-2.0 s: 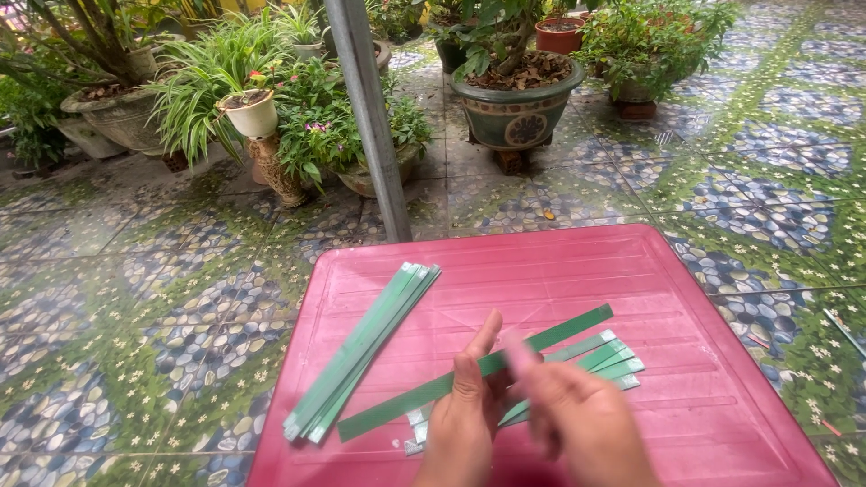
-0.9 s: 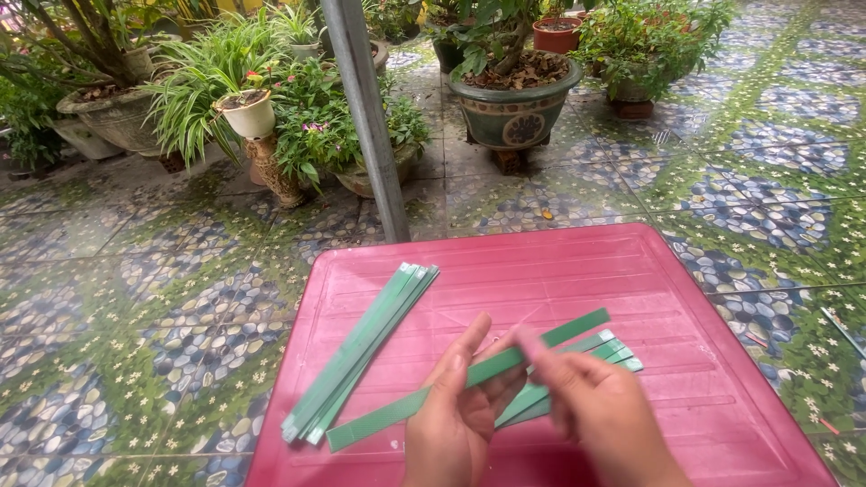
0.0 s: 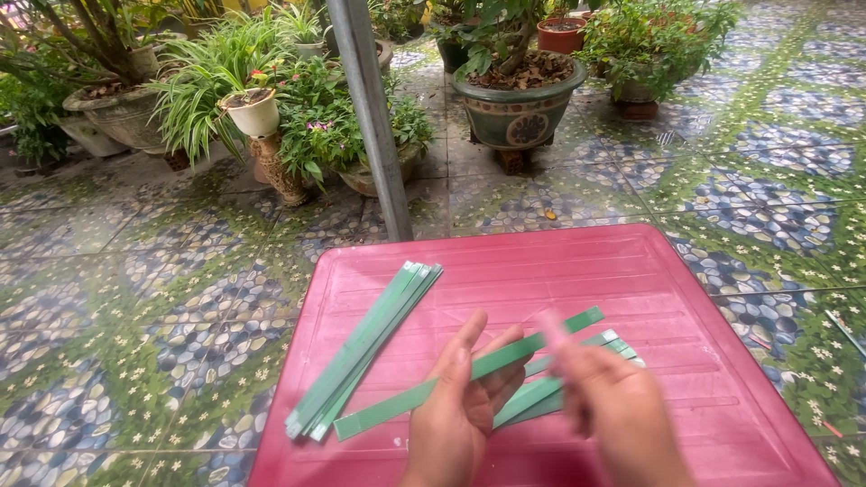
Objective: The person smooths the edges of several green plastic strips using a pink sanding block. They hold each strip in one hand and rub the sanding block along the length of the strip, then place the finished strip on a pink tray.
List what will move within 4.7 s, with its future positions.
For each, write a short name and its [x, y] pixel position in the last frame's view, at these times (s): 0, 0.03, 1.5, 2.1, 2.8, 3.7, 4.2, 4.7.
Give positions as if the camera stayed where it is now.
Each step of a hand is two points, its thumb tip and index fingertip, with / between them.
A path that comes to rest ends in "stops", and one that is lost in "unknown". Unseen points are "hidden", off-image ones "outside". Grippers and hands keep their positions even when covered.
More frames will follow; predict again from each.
pink sanding block: [553, 334] [528, 351] [615, 315] [627, 313] [615, 314] [612, 315] [610, 315] [508, 376]
green plastic strip: [471, 371] [473, 372] [497, 367] [526, 374] [516, 382] [510, 383] [510, 383] hidden
green plastic strip: hidden hidden hidden hidden hidden hidden [368, 346] [510, 375]
left hand: [461, 353]/[483, 314] [462, 354]/[485, 316] [475, 415]/[528, 386] [563, 415]/[582, 397] [493, 404]/[513, 385] [358, 360]/[361, 346] [360, 356]/[372, 345] [494, 399]/[507, 391]
right hand: [556, 337]/[548, 379] [534, 348]/[538, 397] [624, 317]/[603, 340] [634, 314]/[612, 335] [624, 316]/[603, 336] [622, 318]/[599, 338] [618, 317]/[596, 339] [514, 382]/[533, 422]

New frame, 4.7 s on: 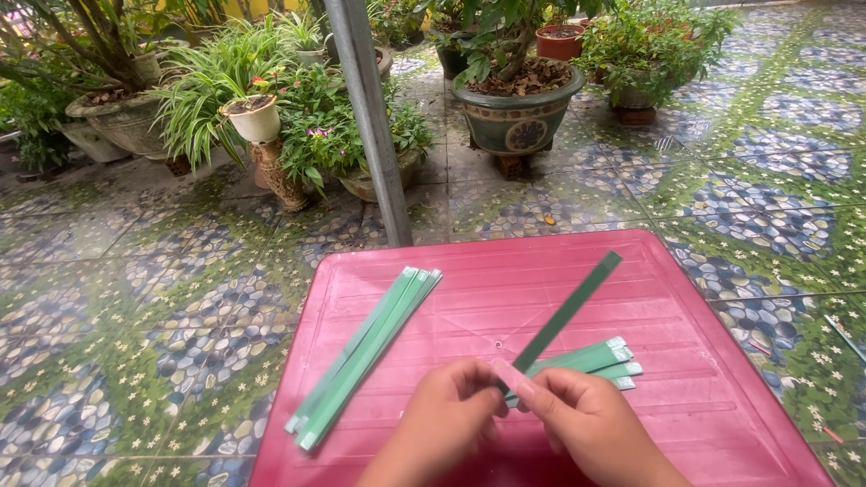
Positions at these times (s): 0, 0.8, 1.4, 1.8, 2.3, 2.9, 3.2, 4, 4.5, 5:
pink sanding block: [510, 377] [539, 364] [572, 333] [620, 310] [537, 369] [532, 370] [511, 381] [512, 381] [570, 336] [596, 321]
green plastic strip: [511, 376] [494, 393] [491, 395] [493, 401] [499, 400] [494, 387] [502, 386] [505, 392] [500, 395] [498, 395]
left hand: [496, 400]/[509, 392] [489, 401]/[495, 403] [484, 401]/[490, 404] [485, 410]/[493, 410] [493, 411]/[500, 410] [484, 391]/[519, 378] [501, 388]/[519, 393] [502, 399]/[510, 408] [495, 398]/[505, 406] [491, 398]/[502, 405]
right hand: [515, 383]/[535, 423] [532, 361]/[542, 397] [569, 336]/[575, 378] [614, 311]/[608, 353] [530, 370]/[550, 418] [541, 382]/[536, 403] [516, 390]/[533, 433] [520, 390]/[528, 424] [576, 352]/[575, 384] [603, 336]/[598, 374]

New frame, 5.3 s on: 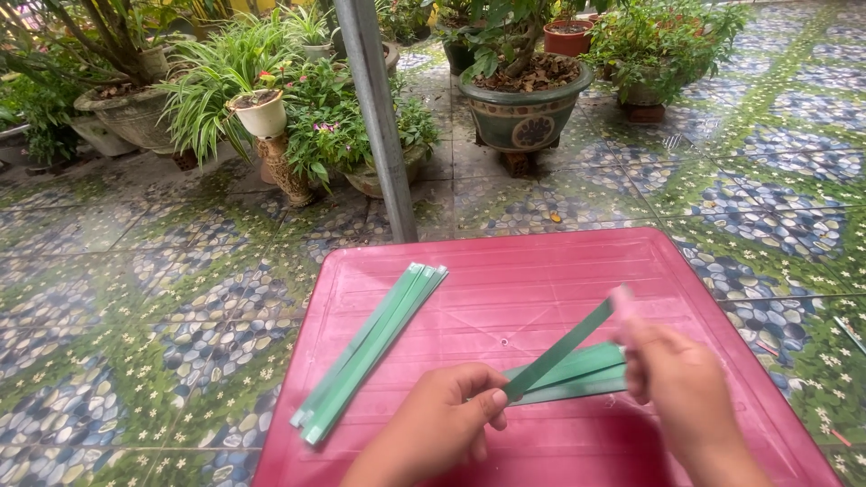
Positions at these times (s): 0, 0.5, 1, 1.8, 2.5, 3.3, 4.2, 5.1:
pink sanding block: [625, 306] [582, 358] [549, 373] [556, 357] [589, 327] [646, 310] [538, 364] [541, 365]
green plastic strip: [505, 396] [529, 429] [543, 403] [512, 387] [521, 397] [518, 386] [523, 390] [524, 398]
left hand: [498, 399]/[510, 403] [510, 430]/[516, 442] [494, 361]/[489, 351] [505, 400]/[523, 381] [517, 402]/[532, 414] [511, 395]/[529, 405] [518, 399]/[519, 430] [536, 415]/[553, 414]
right hand: [627, 315]/[610, 342] [593, 357]/[582, 409] [549, 376]/[531, 401] [567, 367]/[557, 399] [585, 331]/[604, 387] [659, 319]/[631, 343] [539, 369]/[578, 417] [552, 376]/[546, 402]

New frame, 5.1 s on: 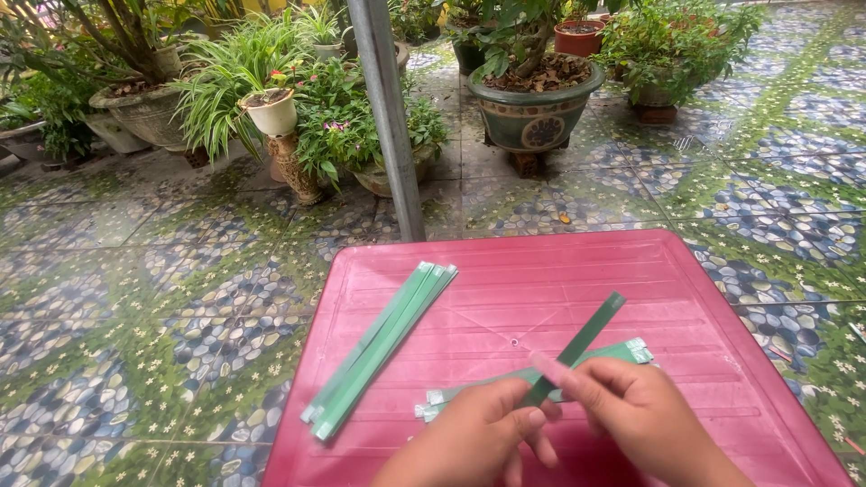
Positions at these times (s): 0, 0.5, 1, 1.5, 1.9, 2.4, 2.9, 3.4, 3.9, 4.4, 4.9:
pink sanding block: [548, 367] [547, 372] [537, 379] [544, 378] [701, 302] [688, 306] [671, 309] [618, 318] [542, 373] [551, 367] [666, 307]
green plastic strip: [530, 399] [534, 397] [527, 392] [526, 390] [531, 378] [533, 385] [533, 385] hidden hidden hidden hidden
green plastic strip: hidden hidden hidden hidden hidden hidden [380, 346] [425, 337] [523, 388] [515, 387] [509, 389]
left hand: [542, 417]/[560, 416] [538, 406]/[549, 425] [527, 402]/[542, 421] [528, 399]/[540, 420] [520, 394]/[533, 365] [517, 395]/[504, 360] [368, 369]/[386, 361] [415, 345]/[431, 328] [517, 394]/[536, 389] [511, 389]/[523, 390] [503, 391]/[516, 396]
right hand: [559, 378]/[553, 404] [547, 374]/[590, 423] [545, 383]/[567, 429] [546, 382]/[578, 427] [713, 309]/[692, 332] [701, 313]/[680, 340] [683, 313]/[661, 336] [627, 329]/[615, 367] [549, 377]/[574, 418] [555, 375]/[575, 416] [675, 316]/[652, 320]

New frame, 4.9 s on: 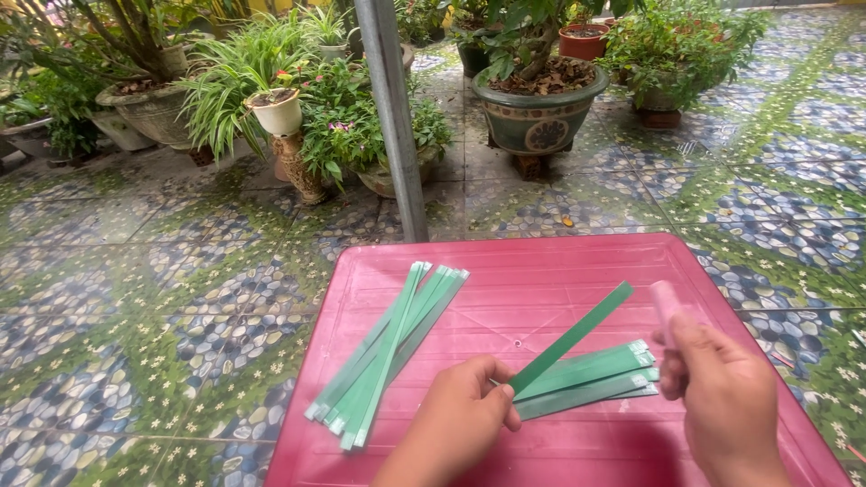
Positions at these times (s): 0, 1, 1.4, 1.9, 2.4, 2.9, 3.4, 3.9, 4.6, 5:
pink sanding block: [667, 308] [644, 317] [551, 371] [669, 309] [622, 317] [582, 337] [576, 344] [650, 317] [546, 381] [555, 378]
green plastic strip: [510, 388] [520, 400] [517, 387] [518, 391] [524, 400] [526, 401] [523, 401] [516, 333] [528, 391] [531, 398]
left hand: [505, 390]/[517, 395] [514, 405]/[522, 398] [525, 401]/[548, 394] [512, 396]/[530, 422] [520, 407]/[533, 436] [522, 409]/[533, 439] [519, 406]/[530, 438] [521, 375]/[541, 372] [544, 413]/[548, 377] [532, 408]/[549, 382]
right hand: [676, 318]/[653, 321] [642, 326]/[642, 359] [569, 385]/[582, 421] [682, 316]/[661, 335] [633, 329]/[620, 356] [588, 344]/[588, 379] [574, 346]/[586, 392] [664, 322]/[639, 342] [563, 393]/[575, 424] [566, 383]/[575, 415]

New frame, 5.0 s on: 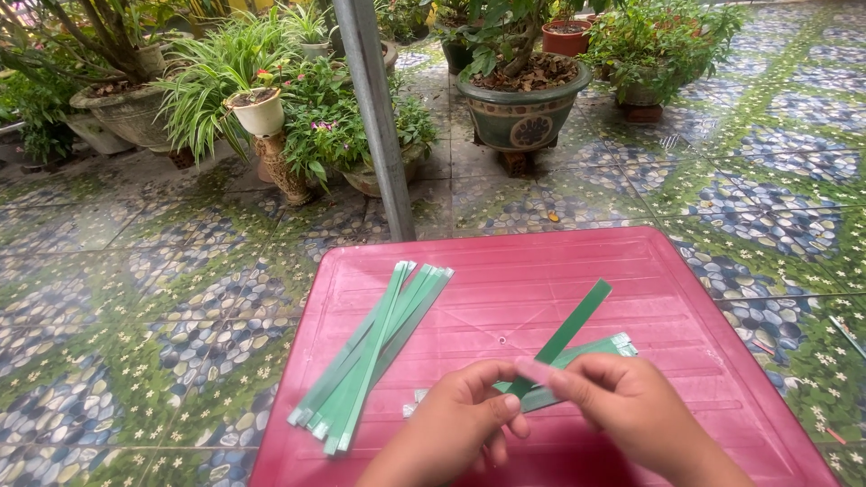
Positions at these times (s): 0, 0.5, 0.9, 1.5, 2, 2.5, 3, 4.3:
pink sanding block: [539, 373] [510, 388] [633, 308] [618, 311] [573, 332] [513, 383] [621, 309] [600, 346]
green plastic strip: [516, 394] [514, 392] [511, 397] [505, 394] [501, 407] [509, 387] [508, 391] [512, 411]
left hand: [516, 403]/[533, 377] [511, 402]/[518, 417] [504, 403]/[524, 398] [496, 400]/[522, 403] [517, 417]/[531, 408] [509, 398]/[522, 420] [501, 398]/[521, 421] [502, 416]/[521, 426]
right hand: [549, 378]/[558, 409] [515, 392]/[553, 429] [647, 314]/[627, 335] [627, 319]/[631, 380] [571, 339]/[600, 390] [527, 394]/[530, 420] [639, 325]/[625, 361] [617, 360]/[618, 416]

